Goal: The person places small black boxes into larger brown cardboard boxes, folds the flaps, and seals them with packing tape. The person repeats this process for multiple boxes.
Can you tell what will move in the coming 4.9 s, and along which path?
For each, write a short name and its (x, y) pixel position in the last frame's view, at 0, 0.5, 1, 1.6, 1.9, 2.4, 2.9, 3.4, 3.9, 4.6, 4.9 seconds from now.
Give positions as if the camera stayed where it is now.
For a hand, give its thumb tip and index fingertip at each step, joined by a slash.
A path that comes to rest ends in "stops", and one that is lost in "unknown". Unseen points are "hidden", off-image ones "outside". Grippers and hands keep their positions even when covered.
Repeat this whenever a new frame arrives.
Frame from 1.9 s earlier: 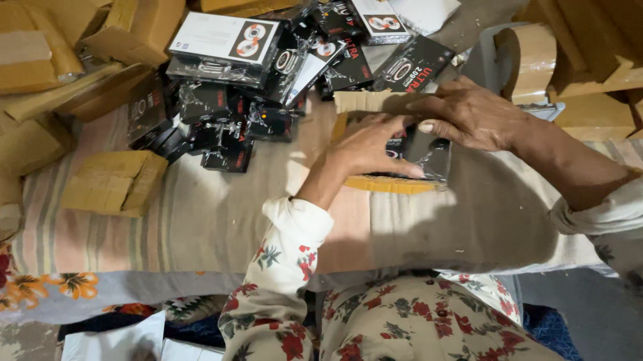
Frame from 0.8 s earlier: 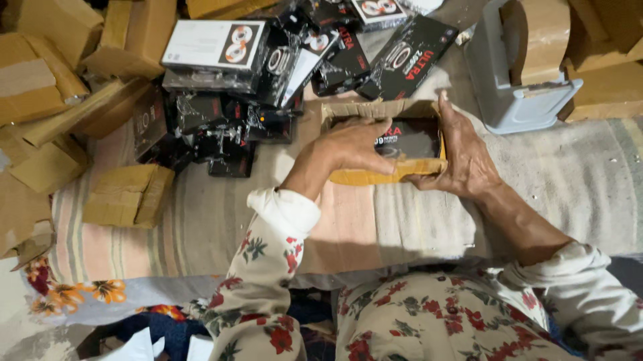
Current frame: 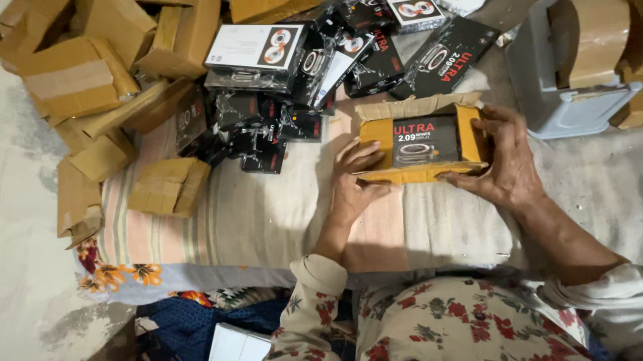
black ULTRA smartwatch box: (424, 139) (422, 130) (424, 122) hidden hidden hidden hidden hidden hidden hidden hidden
yellow-brown taped cardboard box: (422, 140) (418, 134) (418, 127) (420, 134) (419, 138) (419, 136) (427, 137) (428, 130) (427, 120) (422, 121) (429, 122)
left hand: (393, 187)/(379, 155) (394, 174)/(387, 149) (397, 158)/(378, 115) (383, 130)/(378, 112) (379, 135)/(380, 129) (393, 131)/(386, 104) (429, 179)/(436, 104) (435, 175)/(457, 108) (448, 158)/(457, 94) (419, 159)/(390, 104) (436, 137)/(416, 110)
right hand: (444, 178)/(481, 116) (448, 168)/(472, 124) (451, 169)/(466, 109) (457, 160)/(483, 110) (475, 129)/(487, 110) (490, 116)/(480, 107) (450, 182)/(460, 122) (465, 164)/(525, 93) (460, 162)/(461, 106) (441, 158)/(455, 104) (436, 156)/(464, 103)

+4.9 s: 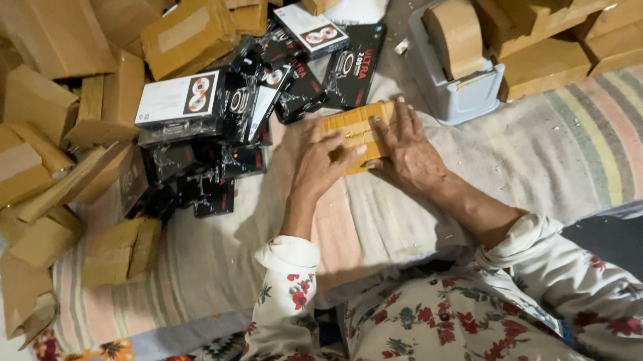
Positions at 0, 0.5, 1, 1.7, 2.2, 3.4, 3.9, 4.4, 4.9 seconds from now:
yellow-brown taped cardboard box: (360, 136) (350, 140) (343, 142) stops
brown packing tape roll: (454, 38) (454, 38) (454, 38) (440, 32) (434, 21) (438, 13) (440, 37) stops
strip of brown packing tape: hidden hidden hidden hidden hidden (470, 103) (469, 101) (459, 120) (325, 172)
left hand: (364, 151)/(341, 130) (344, 58)/(373, 67) (427, 35)/(422, 59) (434, 8)/(428, 30) (446, 13)/(436, 37) (454, 57)/(449, 59) (474, 97)/(465, 116) (466, 114)/(456, 126) (311, 173)/(323, 192)
right hand: (369, 168)/(378, 116) (375, 175)/(380, 128) (472, 117)/(471, 118) (481, 75)/(488, 58) (467, 53)/(458, 49) (497, 141)/(484, 122) (489, 150)/(480, 124) (473, 163)/(467, 146) (391, 182)/(391, 145)

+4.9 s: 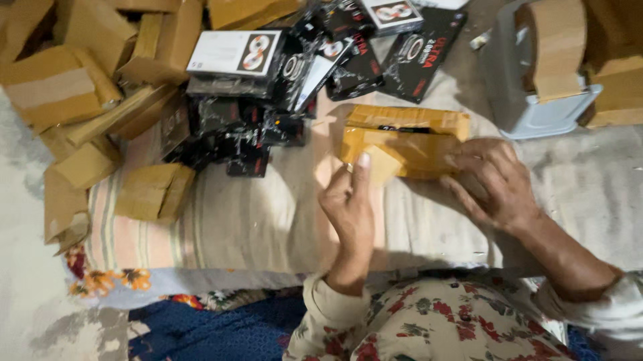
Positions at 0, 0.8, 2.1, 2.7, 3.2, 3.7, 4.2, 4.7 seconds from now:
yellow-brown taped cardboard box: (406, 141) (394, 138) (392, 139) (394, 141) (395, 147) (421, 129) (400, 139) (415, 141)
strip of brown packing tape: (380, 164) (390, 123) (408, 128) (403, 136) (399, 142) (422, 131) (396, 133) (412, 138)
left hand: (365, 162)/(372, 184) (376, 125)/(388, 123) (409, 135)/(411, 139) (414, 162)/(396, 125) (385, 143)/(370, 118) (341, 126)/(348, 110) (345, 130)/(347, 113) (359, 129)/(353, 126)
right hand: (440, 186)/(453, 149) (408, 176)/(427, 111) (422, 188)/(420, 136) (419, 191)/(419, 144) (419, 167)/(423, 138) (350, 146)/(354, 109) (407, 153)/(431, 106) (456, 129)/(488, 90)

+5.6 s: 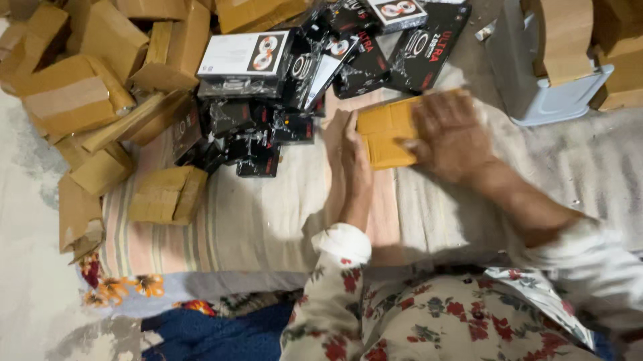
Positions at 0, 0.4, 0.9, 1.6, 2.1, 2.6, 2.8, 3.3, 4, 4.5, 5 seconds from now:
yellow-brown taped cardboard box: (410, 130) (421, 127) (422, 126) (414, 129) (425, 123) (413, 144) (499, 177) hidden hidden hidden hidden
left hand: (346, 136)/(350, 115) (364, 143)/(354, 111) (401, 165)/(383, 93) (422, 162)/(414, 86) (427, 160)/(410, 89) (372, 138)/(361, 126) (365, 161)/(375, 142) (418, 175)/(416, 165) (412, 189)/(407, 179) (414, 102)/(410, 104) (421, 87)/(420, 97)
right hand: (407, 145)/(417, 107) (371, 161)/(367, 110) (449, 166)/(437, 93) (444, 163)/(424, 91) (449, 162)/(425, 97) (438, 185)/(432, 119) (534, 232)/(545, 150) outside outside (465, 201)/(461, 185) (398, 31)/outside

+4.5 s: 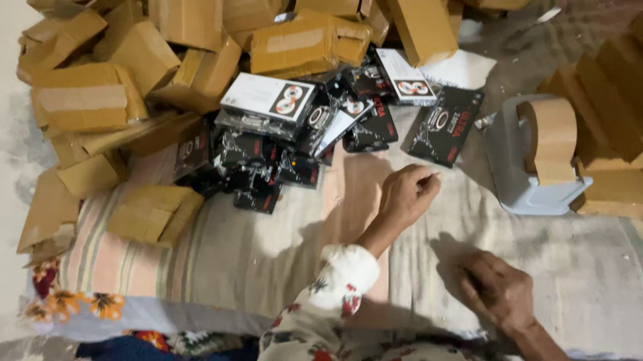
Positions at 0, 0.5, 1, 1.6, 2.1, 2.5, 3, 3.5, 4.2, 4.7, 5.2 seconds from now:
flat brown cardboard box with end flap: (422, 28) (422, 28) (429, 31) (429, 171) (469, 216) (465, 233) (449, 290) (440, 244) (444, 256) (440, 253) (438, 242)
black ULTRA smartwatch box: (443, 124) (443, 124) (443, 124) (443, 124) (443, 124) (443, 124) (456, 120) (473, 129) (539, 193) (513, 196) (436, 232)
left hand: (437, 179)/(431, 179) (434, 164)/(431, 172) (426, 161)/(427, 169) (419, 155)/(418, 140) (449, 223)/(440, 193) (445, 248)/(453, 230) (419, 299)/(423, 275) (406, 255)/(414, 236) (394, 244)/(417, 215) (396, 232)/(412, 215) (384, 221)/(408, 211)
right hand: (472, 280)/(469, 264) (424, 113)/(439, 91) (416, 63)/(457, 14) (409, 232)/(474, 171) (478, 200)/(481, 194) (480, 200)/(476, 212) (440, 132)/(479, 129) (484, 157)/(489, 135) (506, 242)/(535, 208) (478, 244)/(495, 209) (488, 255)/(543, 202)

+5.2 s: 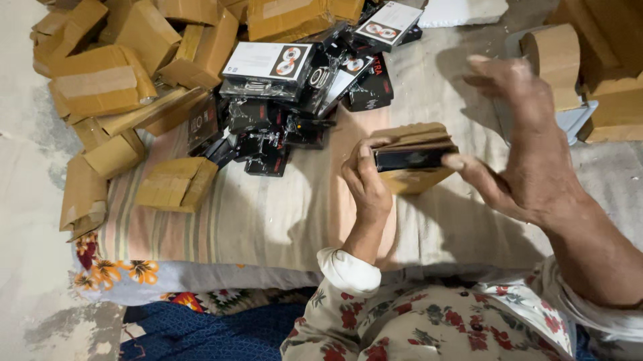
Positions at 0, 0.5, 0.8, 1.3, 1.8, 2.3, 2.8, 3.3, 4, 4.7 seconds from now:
flat brown cardboard box with end flap: (414, 165) (412, 160) (417, 162) (443, 152) (443, 159) (443, 158) (442, 164) (463, 145) (393, 149) (390, 145)
black ULTRA smartwatch box: (414, 157) (411, 160) (413, 154) (441, 131) (440, 135) (439, 138) hidden hidden hidden hidden
left hand: (361, 150)/(386, 141) (389, 154)/(390, 148) (388, 145)/(390, 134) (419, 131)/(420, 112) (395, 130)/(414, 119) (414, 121)/(424, 118) (422, 150)/(419, 129) (485, 162)/(432, 117) (443, 168)/(448, 119) (548, 57)/(539, 61)
right hand: (448, 156)/(489, 85) (442, 169)/(451, 151) (448, 151)/(454, 127) (472, 117)/(468, 103) (480, 136)/(464, 119) (465, 123)/(462, 113) (460, 137)/(451, 129) (493, 142)/(472, 126) (567, 133)/(568, 126) (559, 93)/(596, 73)

